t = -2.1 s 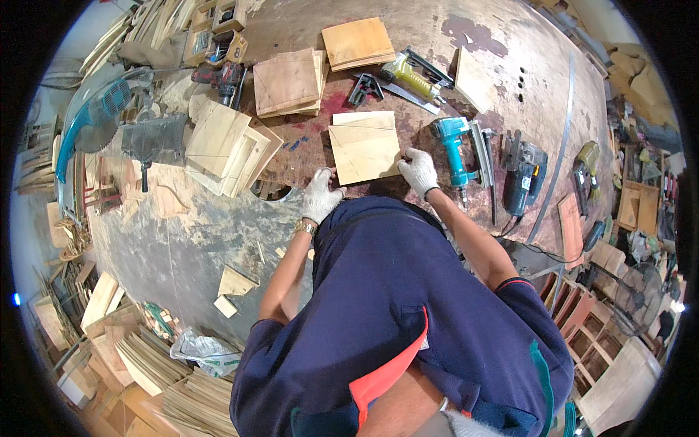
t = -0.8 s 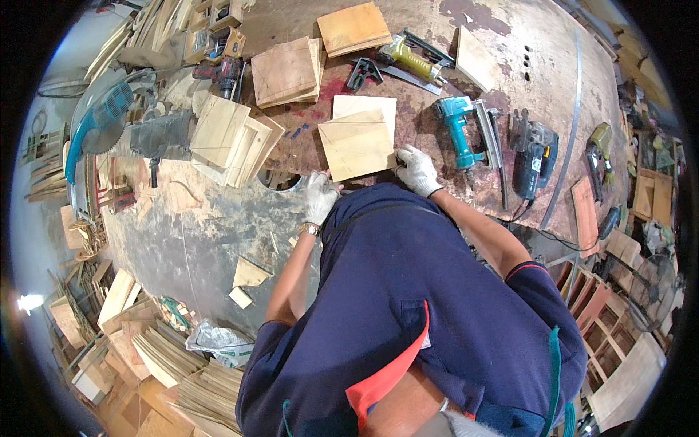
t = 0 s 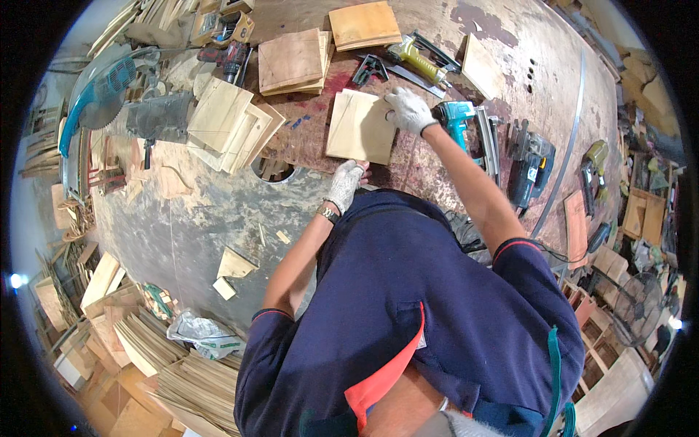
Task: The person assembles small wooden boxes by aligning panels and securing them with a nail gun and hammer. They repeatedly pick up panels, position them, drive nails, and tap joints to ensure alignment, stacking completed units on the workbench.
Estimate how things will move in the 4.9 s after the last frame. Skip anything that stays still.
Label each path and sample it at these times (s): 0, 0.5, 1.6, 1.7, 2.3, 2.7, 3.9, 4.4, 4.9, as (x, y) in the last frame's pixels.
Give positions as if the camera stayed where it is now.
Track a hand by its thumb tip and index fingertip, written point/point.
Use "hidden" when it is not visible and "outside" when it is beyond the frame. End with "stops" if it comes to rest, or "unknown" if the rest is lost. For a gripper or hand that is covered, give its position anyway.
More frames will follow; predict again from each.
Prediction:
teal nail gun: (464, 128) (464, 128) (464, 128) (464, 128) (464, 128) (464, 128) (467, 131) (425, 131) (406, 139)
left hand: (363, 165)/(364, 167) (343, 178)/(333, 164) (339, 176)/(331, 166) (341, 175)/(332, 166) (334, 152)/(327, 144) (331, 153)/(325, 144) (345, 152)/(331, 150) (349, 149)/(332, 147) (350, 149)/(333, 146)
right hand: (392, 115)/(390, 102) (398, 159)/(398, 146) (403, 156)/(401, 145) (401, 153)/(401, 143) (391, 128)/(393, 124) (389, 129)/(390, 125) (455, 142)/(472, 132) (426, 133)/(439, 115) (405, 139)/(415, 124)

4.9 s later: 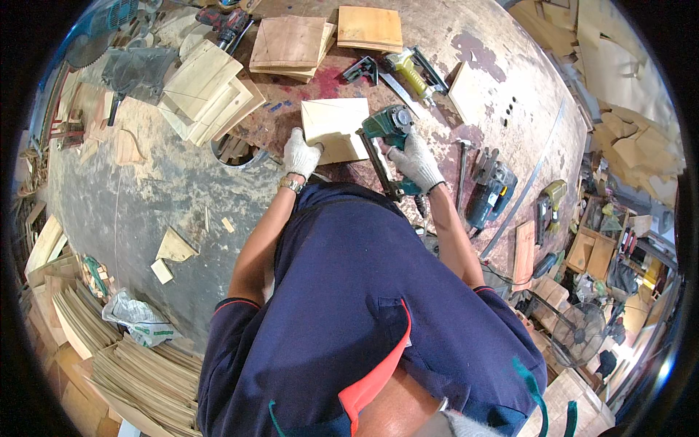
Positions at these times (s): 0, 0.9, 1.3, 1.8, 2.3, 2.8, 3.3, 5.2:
pale plywood panel with pencil lines: (336, 130) (330, 128) (301, 128) (307, 129) (308, 128) (305, 127) (307, 128) (307, 136)
teal nail gun: (390, 144) (417, 152) (412, 159) stops
claw hammer: (462, 169) (462, 169) (460, 166) (383, 120) (352, 131) (342, 113) (331, 126) (308, 135)
left hand: (321, 144)/(305, 137) (318, 136)/(306, 136) (291, 134)/(287, 135) (296, 135)/(291, 137) (301, 137)/(288, 143) (296, 140)/(285, 140) (295, 141)/(289, 141) (294, 173)/(288, 152)
right hand: (383, 145)/(394, 132) (398, 166)/(412, 144) (453, 171)/(466, 170) (382, 146)/(380, 135) (360, 143)/(358, 142) (350, 135)/(347, 130) (342, 149)/(336, 141) (326, 148)/(321, 140)

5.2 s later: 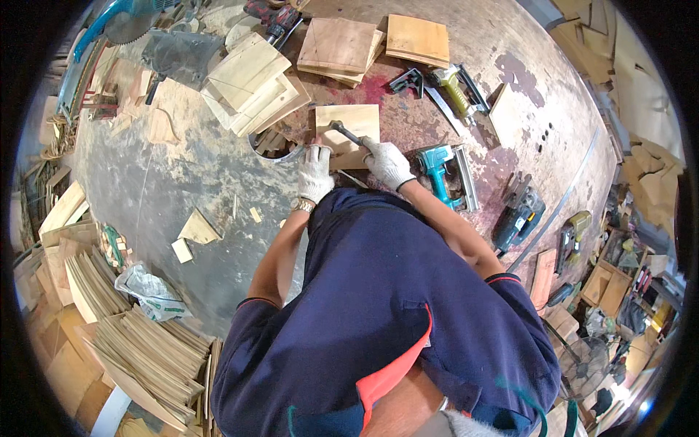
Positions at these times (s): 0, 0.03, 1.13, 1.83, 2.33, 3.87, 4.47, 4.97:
pale plywood panel with pencil lines: (347, 135) (347, 137) (242, 68) stops
teal nail gun: (446, 175) (446, 175) (446, 175) (461, 167) (472, 169) stops
claw hammer: (349, 135) (348, 135) (483, 190) (487, 205) stops
orange-tan plywood panels: (417, 40) (417, 40) (417, 40) (417, 40) (419, 39) (411, 149) (396, 115) (393, 116)
stack of plywood panels: (340, 50) (340, 50) (340, 50) (337, 50) (340, 55) (349, 86) (329, 93) (344, 33)
left hand: (331, 171)/(327, 149) (330, 168)/(327, 148) (229, 85)/(203, 95) (321, 43)/(297, 33) (334, 48)/(306, 42) (312, 77)/(329, 81) (301, 91)/(326, 86) (316, 67)/(314, 39)
right hand: (366, 151)/(362, 142) (364, 153)/(360, 143) (476, 202)/(485, 198) (436, 175)/(465, 152) (443, 60)/(458, 62) (429, 160)/(427, 167) (415, 132)/(429, 123) (409, 149)/(425, 135)

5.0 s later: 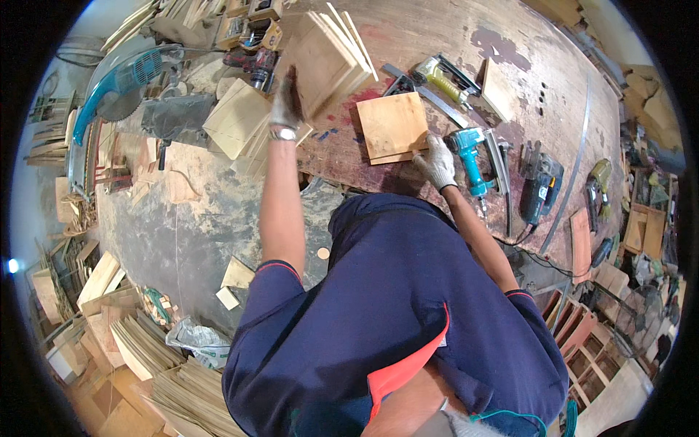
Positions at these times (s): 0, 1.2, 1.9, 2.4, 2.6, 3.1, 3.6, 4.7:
orange-tan plywood panels: (393, 128) (409, 119) stops
reddish-brown plywood panel: hidden (373, 91) (392, 131) (386, 158) (385, 156) (385, 156) (385, 155) (392, 155)
left hand: (311, 100)/(300, 75) (345, 132)/(337, 103) (380, 172)/(364, 145) (356, 195)/(358, 169) (355, 192)/(355, 171) (358, 189)/(354, 184) (358, 190)/(357, 175) (360, 170)/(352, 161)
right hand: (419, 154)/(431, 137) (449, 126)/(445, 125) (424, 147)/(429, 138) (421, 192)/(422, 176) (421, 189)/(420, 177) (423, 187)/(420, 179) (422, 187)/(421, 178) (422, 168)/(420, 168)

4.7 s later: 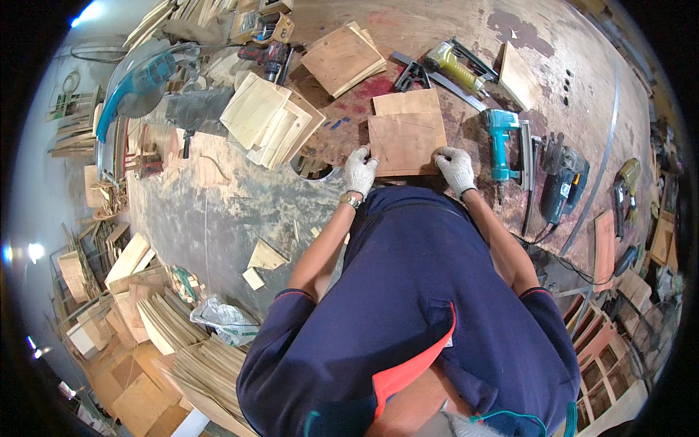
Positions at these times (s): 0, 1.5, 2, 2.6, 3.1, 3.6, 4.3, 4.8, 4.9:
teal nail gun: (507, 144) (506, 140) (462, 159) (442, 149) (481, 148) (486, 165) stops
claw hammer: (532, 184) (532, 184) (532, 184) (532, 184) (532, 184) (535, 160) (423, 131) (397, 120) (398, 123)
reddish-brown plywood panel: (407, 143) (405, 142) (409, 143) (407, 141) (407, 143) (386, 131) (378, 137) stops
left hand: (376, 159)/(369, 149) (390, 160)/(366, 151) (391, 160)/(371, 152) (392, 159)/(372, 153) (396, 158)/(382, 152) (379, 146)/(378, 145) stops
right hand: (437, 158)/(436, 157) (492, 147)/(507, 135) (460, 164)/(465, 150) (438, 156)/(447, 141) (473, 157)/(489, 130) (529, 173)/(541, 169) (438, 152)/(433, 137) (414, 145)/(407, 129) (414, 147)/(408, 131)

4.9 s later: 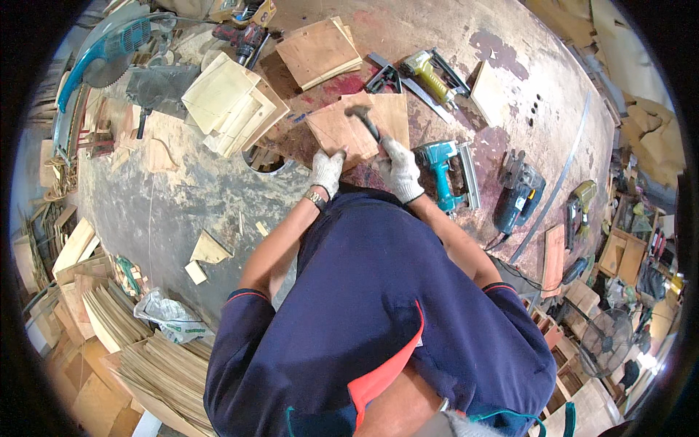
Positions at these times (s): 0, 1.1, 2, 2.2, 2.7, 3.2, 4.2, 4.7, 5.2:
teal nail gun: (447, 174) (447, 174) (447, 174) (447, 174) (447, 174) (449, 169) (466, 165) stops
claw hammer: (368, 123) (363, 137) (344, 126) (385, 108) (475, 144) (496, 149) stops
reddish-brown plywood panel: (343, 131) (352, 129) (354, 128) (355, 129) (318, 94) (221, 82) stops
reddish-brown plywood panel: (316, 51) (316, 51) (316, 51) (316, 51) (316, 51) (316, 51) (320, 48) (313, 43) (381, 117)
left hand: (345, 145)/(339, 151) (335, 164)/(335, 131) (342, 165)/(336, 132) (345, 163)/(339, 130) (299, 109)/(295, 116) (212, 101)/(195, 108) (310, 64)/(291, 67) (297, 58)/(284, 53) (346, 134)/(343, 126)
right hand: (378, 148)/(374, 132) (384, 165)/(379, 148) (369, 146)/(363, 130) (400, 137)/(400, 122) (475, 161)/(484, 152) (429, 159)/(447, 139) (438, 164)/(457, 141) (440, 164)/(460, 141) (407, 150)/(417, 134)

